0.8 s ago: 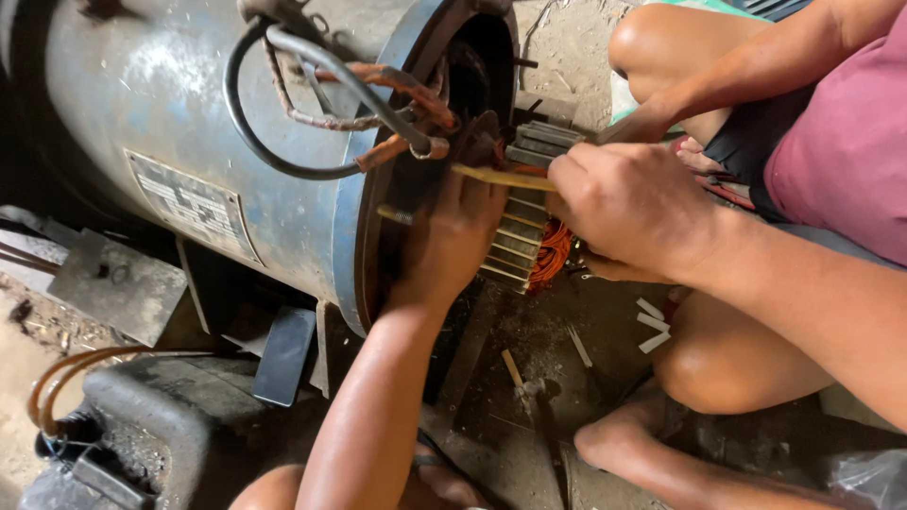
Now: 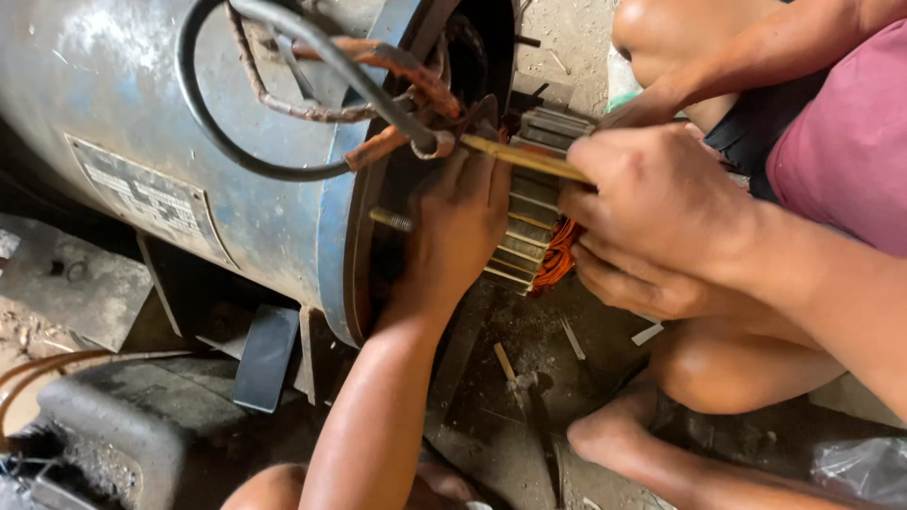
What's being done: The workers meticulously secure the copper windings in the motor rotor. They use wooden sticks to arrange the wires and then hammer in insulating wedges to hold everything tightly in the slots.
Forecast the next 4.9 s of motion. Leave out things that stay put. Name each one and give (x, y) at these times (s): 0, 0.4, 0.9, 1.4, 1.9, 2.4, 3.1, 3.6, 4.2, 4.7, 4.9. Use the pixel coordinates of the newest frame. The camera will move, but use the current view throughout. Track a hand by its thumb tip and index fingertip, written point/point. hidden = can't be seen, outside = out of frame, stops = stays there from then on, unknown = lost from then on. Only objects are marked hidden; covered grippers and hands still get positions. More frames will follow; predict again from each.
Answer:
flat wooden stick: (539, 163) (569, 145) (568, 174) (628, 187) (573, 157) (647, 161) (617, 183) (642, 190) (640, 192) (580, 155) (564, 145)
bundle of copper wire strands: (536, 150) (540, 157) (540, 153) (550, 161) (538, 163) (552, 154) (544, 162) (544, 162) (544, 160) (554, 161) (550, 154)
left hand: (498, 156)/(503, 151) (498, 167)/(503, 155) (494, 156)/(509, 148) (501, 166)/(513, 157) (495, 165)/(507, 161) (507, 158)/(517, 152) (498, 161)/(510, 155) (497, 163)/(510, 159) (496, 162)/(507, 169) (500, 158)/(516, 153) (498, 158)/(513, 152)
right hand: (576, 184)/(609, 182) (579, 176)/(614, 180) (591, 287)/(602, 166) (664, 300)/(619, 172) (653, 175)/(601, 145) (700, 265)/(670, 146) (669, 253)/(640, 178) (788, 212)/(741, 224) (692, 250)/(635, 182) (661, 176)/(605, 141) (649, 182)/(608, 156)

